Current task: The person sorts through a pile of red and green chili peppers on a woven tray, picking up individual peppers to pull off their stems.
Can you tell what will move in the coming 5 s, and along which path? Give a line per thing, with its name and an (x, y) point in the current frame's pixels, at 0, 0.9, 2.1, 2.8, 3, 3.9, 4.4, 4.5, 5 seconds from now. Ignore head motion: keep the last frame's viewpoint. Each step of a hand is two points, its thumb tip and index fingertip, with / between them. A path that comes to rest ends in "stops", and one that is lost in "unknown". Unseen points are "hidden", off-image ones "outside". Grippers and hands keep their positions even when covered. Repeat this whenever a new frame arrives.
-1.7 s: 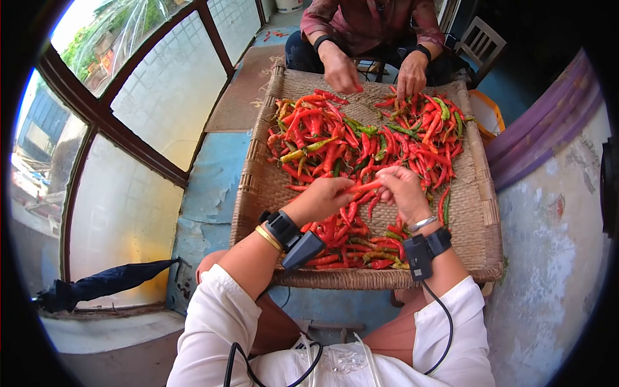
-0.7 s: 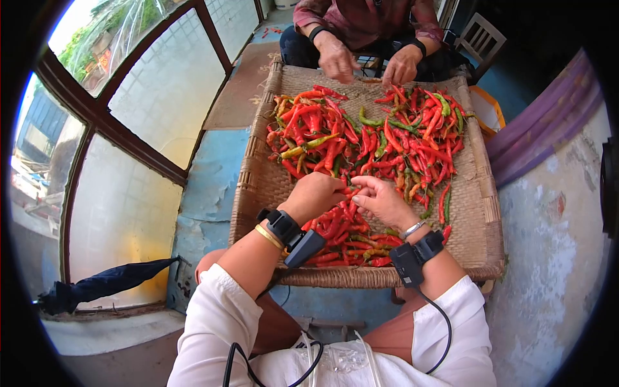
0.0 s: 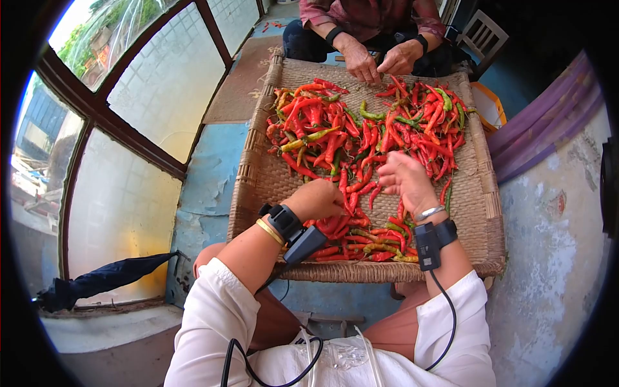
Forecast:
curved red chili pepper: hidden hidden (355, 160) (381, 144) (381, 144) (381, 144) (381, 144) (381, 144) hidden
thin red chili pepper: hidden hidden hidden (329, 184) (340, 189) hidden hidden hidden hidden
green chili pepper: hidden hidden hidden hidden hidden hidden (342, 177) (357, 176) (366, 175)
left hand: (340, 212)/(337, 206) (318, 178)/(307, 178) (323, 148)/(324, 150) (327, 199)/(313, 193) (325, 188)/(314, 185) (325, 200)/(322, 189) (336, 195)/(330, 185) (343, 200)/(340, 188) (344, 203)/(336, 192)
right hand: (391, 157)/(386, 154) (412, 143)/(401, 146) (365, 179)/(357, 186) (368, 176)/(360, 176) (364, 183)/(358, 181) (379, 167)/(372, 162) (355, 192)/(351, 191) (353, 191)/(348, 190) (384, 164)/(380, 165)

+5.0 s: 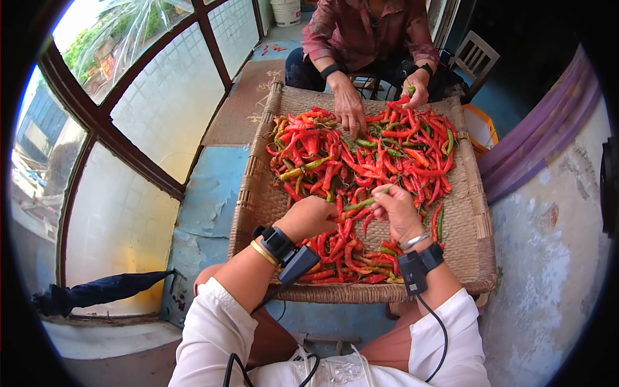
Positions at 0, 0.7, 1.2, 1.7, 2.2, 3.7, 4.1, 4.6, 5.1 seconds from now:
green chili pepper: (360, 204) (324, 140) (324, 140) (324, 140) (324, 140) hidden hidden hidden hidden
red chili pepper: hidden hidden hidden (341, 232) (353, 212) hidden hidden hidden hidden
left hand: (339, 229)/(332, 218) (347, 225)/(343, 218) (338, 232)/(338, 221) (335, 240)/(335, 232) (343, 224)/(345, 216) (321, 170)/(329, 139) (311, 165)/(323, 150) (313, 184)/(323, 176) (345, 214)/(355, 190)
right hand: (377, 192)/(374, 193) (362, 202)/(361, 205) (361, 207)/(356, 206) (346, 234)/(340, 231) (351, 217)/(348, 220) (379, 190)/(370, 189) (377, 191)/(369, 191) (374, 193)/(366, 194) (363, 203)/(359, 197)

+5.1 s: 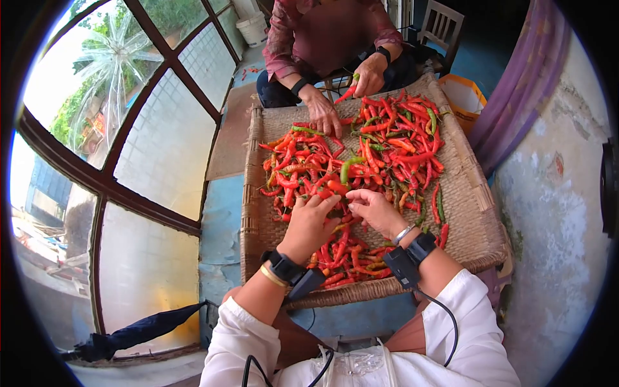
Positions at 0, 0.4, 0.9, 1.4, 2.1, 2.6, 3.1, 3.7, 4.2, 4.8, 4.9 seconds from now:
plump red chili pepper: (336, 188) (341, 209) hidden hidden hidden hidden hidden hidden hidden hidden hidden
long red chili pepper: hidden hidden hidden hidden (352, 205) (360, 159) hidden hidden hidden hidden hidden
red chili pepper: hidden hidden hidden hidden hidden hidden (336, 218) (353, 165) hidden hidden hidden
thick red chili pepper: hidden hidden hidden hidden hidden hidden hidden (318, 211) (335, 216) (356, 177) (352, 157)
left hand: (334, 220)/(337, 197) (334, 216)/(336, 195) (326, 209)/(332, 193) (317, 204)/(319, 195) (340, 231)/(343, 223) (322, 228)/(325, 219) (333, 226)/(336, 218) (320, 217)/(320, 202) (333, 226)/(334, 213) (324, 245)/(324, 236) (324, 247)/(325, 239)
right hand: (351, 206)/(348, 200) (347, 213)/(343, 207) (348, 201)/(345, 197) (359, 194)/(358, 194) (350, 204)/(351, 209) (378, 170)/(370, 173) (343, 218)/(340, 216) (385, 165)/(378, 159) (346, 218)/(342, 206) (367, 184)/(363, 181) (372, 173)/(367, 167)

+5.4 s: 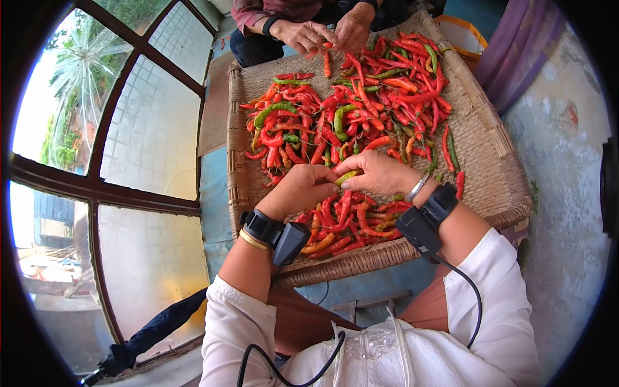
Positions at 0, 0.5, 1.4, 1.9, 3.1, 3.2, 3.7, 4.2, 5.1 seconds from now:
yellow-green chili pepper: (346, 177) (324, 89) (355, 86) (355, 86) hidden hidden hidden hidden hidden
long red chili pepper: hidden hidden hidden (345, 189) (336, 119) (336, 126) stops
red chili pepper: hidden hidden hidden hidden (337, 181) (341, 181) (345, 177) (344, 163) hidden
left hand: (334, 192)/(335, 186) (329, 184)/(324, 174) (335, 191)/(334, 184) (347, 214)/(333, 208) (325, 187)/(327, 178) (333, 188)/(338, 175) (335, 192)/(336, 179) (342, 169)/(338, 153) (329, 205)/(320, 197)
right hand: (344, 186)/(338, 179) (363, 123)/(369, 103) (354, 155)/(351, 151) (347, 170)/(344, 168) (366, 118)/(358, 116) (355, 141)/(352, 138) (349, 181)/(336, 164) (345, 163)/(343, 159) (347, 162)/(343, 161)

